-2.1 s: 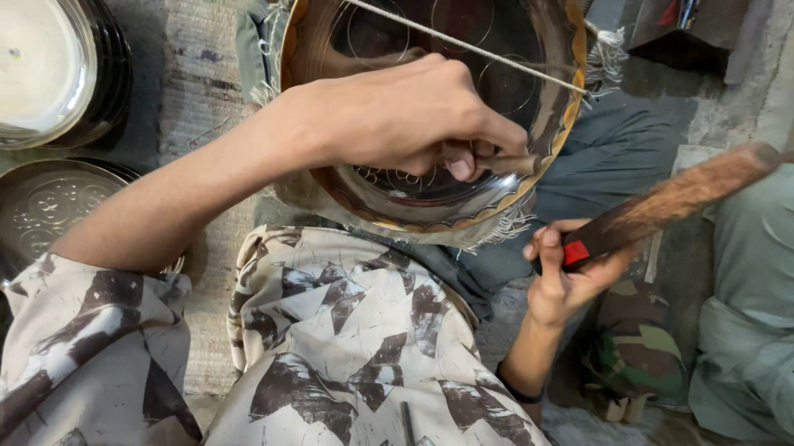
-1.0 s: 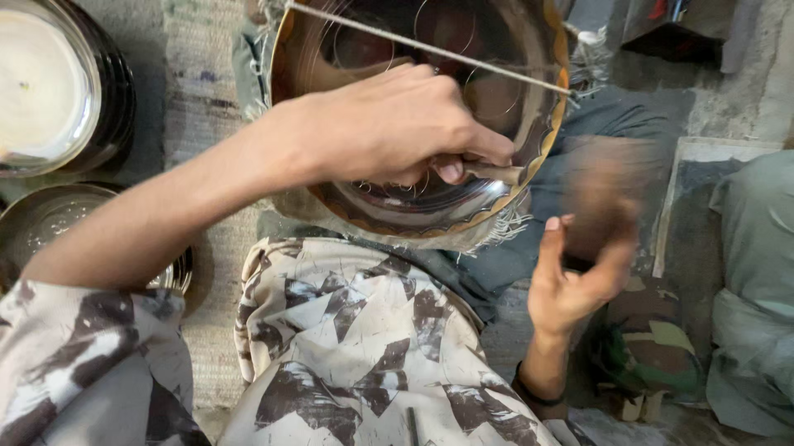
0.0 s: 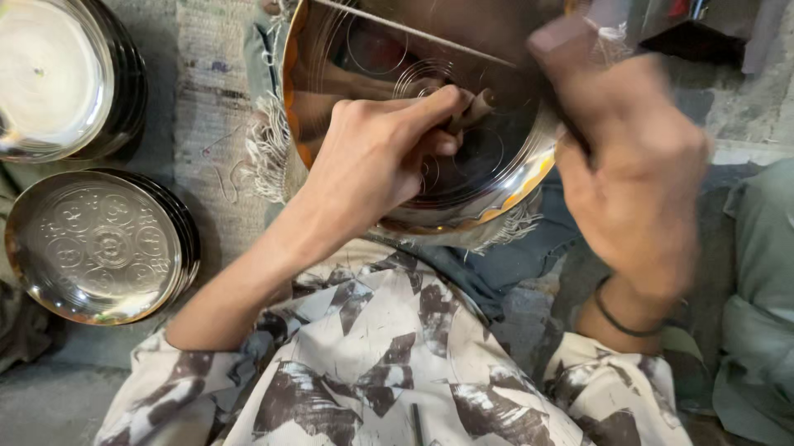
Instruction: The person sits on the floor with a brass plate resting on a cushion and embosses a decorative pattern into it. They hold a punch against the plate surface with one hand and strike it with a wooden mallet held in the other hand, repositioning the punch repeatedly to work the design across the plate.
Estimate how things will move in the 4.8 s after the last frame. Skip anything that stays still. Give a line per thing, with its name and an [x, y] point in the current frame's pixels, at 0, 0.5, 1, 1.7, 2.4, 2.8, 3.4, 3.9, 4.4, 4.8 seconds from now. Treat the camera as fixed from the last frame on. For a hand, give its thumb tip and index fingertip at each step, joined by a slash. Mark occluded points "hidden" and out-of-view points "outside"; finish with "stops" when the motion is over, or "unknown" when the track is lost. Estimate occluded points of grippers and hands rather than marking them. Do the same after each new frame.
metal punch: [462, 119] [439, 117] [431, 116] [425, 123] [192, 80] [228, 130] [288, 134] [479, 105] [491, 114] [506, 124]
wooden mallet stick with red mark: [583, 87] [534, 31] [643, 47] [579, 52] [708, 85] [628, 159] [693, 96] [660, 128] [714, 137] [749, 152]
left hand: [409, 162]/[452, 111] [418, 142]/[436, 104] [400, 151]/[429, 108] [411, 149]/[419, 113] [246, 80]/[208, 72] [276, 130]/[240, 111] [320, 142]/[307, 118] [469, 141]/[497, 88] [462, 142]/[484, 99] [455, 139]/[497, 109]
right hand: [567, 126]/[564, 53] [566, 114]/[510, 42] [563, 85]/[536, 23] [567, 115]/[496, 52] [571, 144]/[623, 139] [531, 190]/[569, 188] [585, 159]/[662, 130] [572, 171]/[613, 153] [631, 181]/[690, 135] [655, 132]/[789, 110]

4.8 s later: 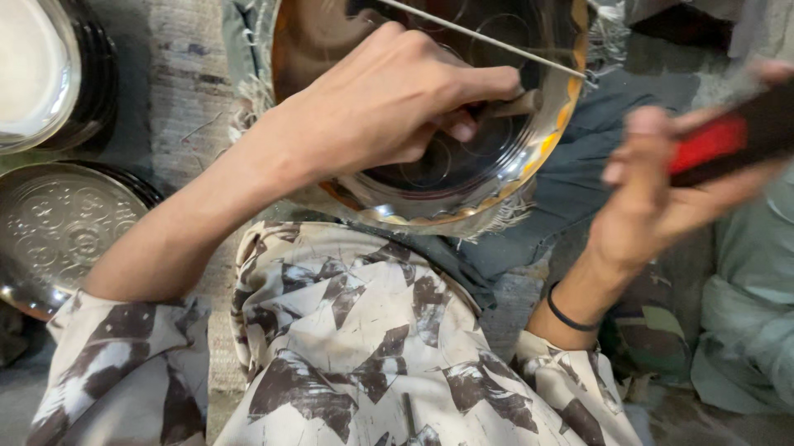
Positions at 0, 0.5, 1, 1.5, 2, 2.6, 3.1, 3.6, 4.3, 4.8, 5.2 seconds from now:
metal punch: [499, 109] [489, 109] [478, 111] [470, 102] [483, 124] [476, 123] [452, 89] [416, 75] [391, 94] [391, 76] [404, 78]
wooden mallet stick with red mark: [738, 136] [680, 87] [611, 77] [637, 98] [702, 163] [584, 107] [652, 64] [587, 21] [423, 35] [633, 22] [602, 28]
left hand: [447, 125]/[490, 94] [441, 134]/[490, 92] [438, 137]/[472, 95] [444, 133]/[449, 91] [438, 129]/[462, 104] [437, 131]/[473, 109] [409, 127]/[445, 74] [401, 103]/[415, 61] [398, 113]/[397, 81] [401, 97]/[386, 85] [407, 94]/[394, 74]
right hand: [647, 117]/[778, 94] [589, 125]/[691, 66] [573, 142]/[609, 79] [560, 176]/[659, 130] [603, 183]/[748, 180] [568, 167]/[646, 125] [583, 144]/[604, 84] [532, 45]/outside [544, 96]/[528, 5] [584, 78]/outside [556, 32]/outside

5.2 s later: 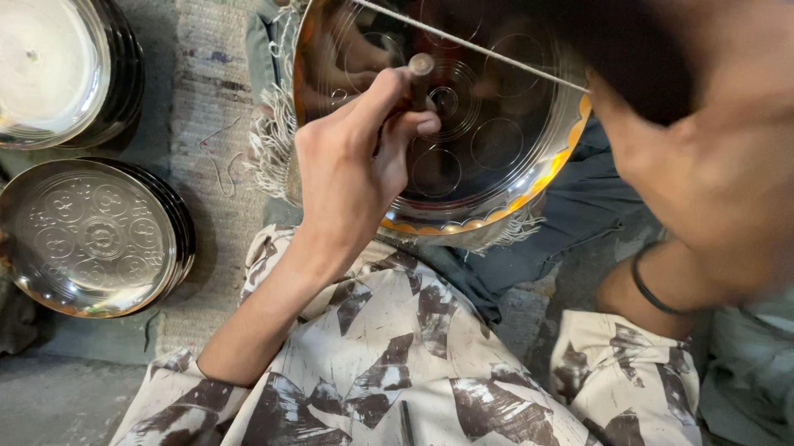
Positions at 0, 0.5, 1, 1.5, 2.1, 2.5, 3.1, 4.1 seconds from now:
metal punch: [418, 90] [441, 106] [482, 126] [482, 134] [441, 140] [457, 151] [468, 158] [442, 137]
wooden mallet stick with red mark: [614, 50] [501, 69] [549, 109] [739, 200] [589, 171] [646, 138] [667, 133] [488, 95]
left hand: [420, 106]/[409, 87] [431, 116]/[451, 81] [428, 142]/[496, 103] [422, 154]/[483, 117] [436, 180]/[456, 142] [417, 175]/[460, 136] [432, 178]/[475, 145] [402, 165]/[432, 135]
right hand: [569, 52]/outside [593, 140]/[606, 53] [570, 177]/[609, 118] [616, 165]/[661, 154] [531, 242]/[619, 207] [538, 238]/[631, 199] [570, 201]/[697, 157] [509, 168]/[559, 79]

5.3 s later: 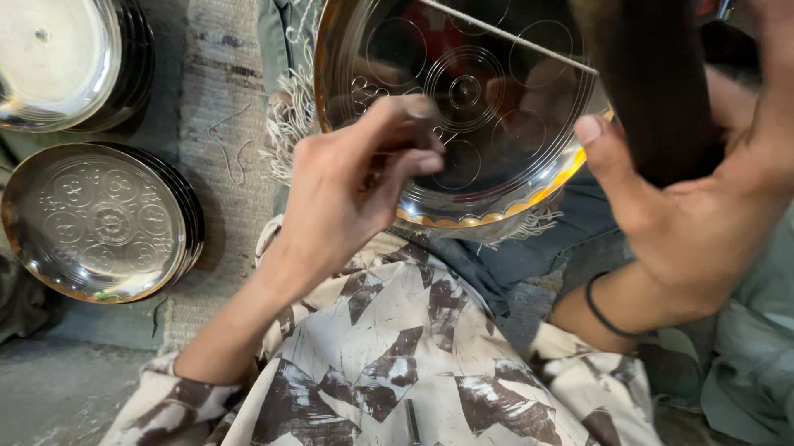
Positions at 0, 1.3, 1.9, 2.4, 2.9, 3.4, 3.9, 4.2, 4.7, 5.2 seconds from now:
metal punch: [409, 136] [445, 123] [449, 134] [460, 142] [474, 183] [468, 143] [415, 129] [414, 139] [437, 131] [488, 167]
wooden mallet stick with red mark: [651, 81] [581, 79] [501, 106] [535, 145] [543, 184] [575, 190] [673, 112] [480, 107] [493, 74] [691, 139]
left hand: [425, 150]/[428, 106] [405, 159]/[439, 122] [417, 157]/[447, 119] [408, 166]/[460, 127] [415, 190]/[458, 172] [419, 170]/[487, 136] [422, 151]/[414, 116] [421, 151]/[405, 139] [422, 159]/[431, 135] [445, 185]/[508, 143]
right hand: [609, 153]/[734, 54] [563, 155]/[583, 76] [550, 189]/[574, 88] [541, 217]/[622, 141] [529, 251]/[590, 203] [528, 252]/[609, 219] [611, 147]/[768, 99] [555, 165]/[514, 58] [585, 174]/[550, 75] [548, 220]/[600, 153]

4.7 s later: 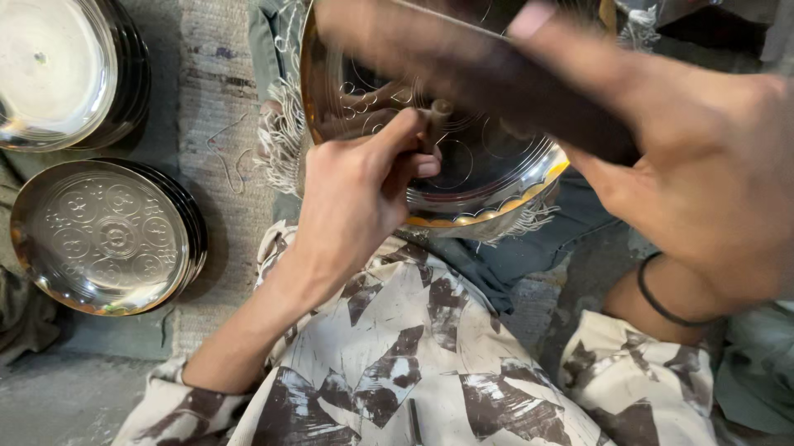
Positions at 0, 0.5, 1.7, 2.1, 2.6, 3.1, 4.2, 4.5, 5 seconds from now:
metal punch: [431, 131] [484, 164] [482, 181] [466, 157] [414, 129] [408, 134] [454, 139] [489, 172] [489, 182]
wooden mallet stick with red mark: [484, 72] [686, 127] [563, 183] [588, 179] [722, 123] [457, 79] [552, 134] [640, 180] [660, 200]
left hand: [417, 159]/[424, 135] [442, 184]/[502, 140] [429, 193]/[487, 170] [425, 171]/[460, 146] [413, 146]/[411, 116] [409, 142]/[403, 130] [433, 166]/[473, 121] [422, 179]/[501, 155] [458, 178]/[508, 165]
right hand: [581, 167]/[539, 70] [547, 214]/[595, 145] [529, 233]/[589, 187] [545, 192]/[637, 130] [594, 155]/[690, 97] [590, 115]/[529, 32] [609, 214]/[612, 118] [590, 224]/[665, 177] [584, 225]/[685, 211]

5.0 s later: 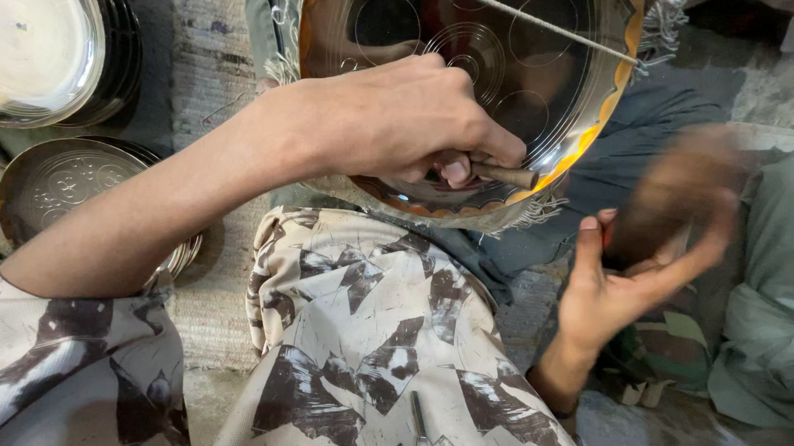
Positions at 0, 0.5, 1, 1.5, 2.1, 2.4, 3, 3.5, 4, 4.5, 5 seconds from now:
brass plate with scalloped orange rim: [468, 68] [468, 68] [468, 68] [468, 68] [459, 70] [451, 74] [473, 68] [467, 71] stops
metal punch: [494, 173] [496, 149] [470, 129] [244, 35] [233, 45] [215, 20] [246, 12] outside outside outside [178, 55]
wooden mallet stick with red mark: [670, 198] [690, 189] [558, 132] [614, 153] hidden hidden hidden hidden hidden hidden hidden
white cord: [561, 31] [561, 31] [561, 31] [561, 31] [561, 31] [561, 31] hidden hidden outside [480, 5] [479, 9]
left hand: [462, 169]/[515, 156] [413, 166]/[499, 136] [433, 149]/[470, 108] [310, 34]/[313, 16] [313, 65]/[254, 51] [287, 46]/[241, 26] [327, 68]/[264, 43] outside outside outside [200, 12]/[189, 38]
right hand: [589, 221]/[696, 210] [593, 203]/[673, 167] [602, 182]/[637, 123] [571, 211]/[614, 173] [559, 177]/[564, 164] [545, 161]/[538, 177] [574, 158]/[573, 160] outside outside/[674, 10] [661, 35]/[636, 69] [656, 126]/[745, 46]

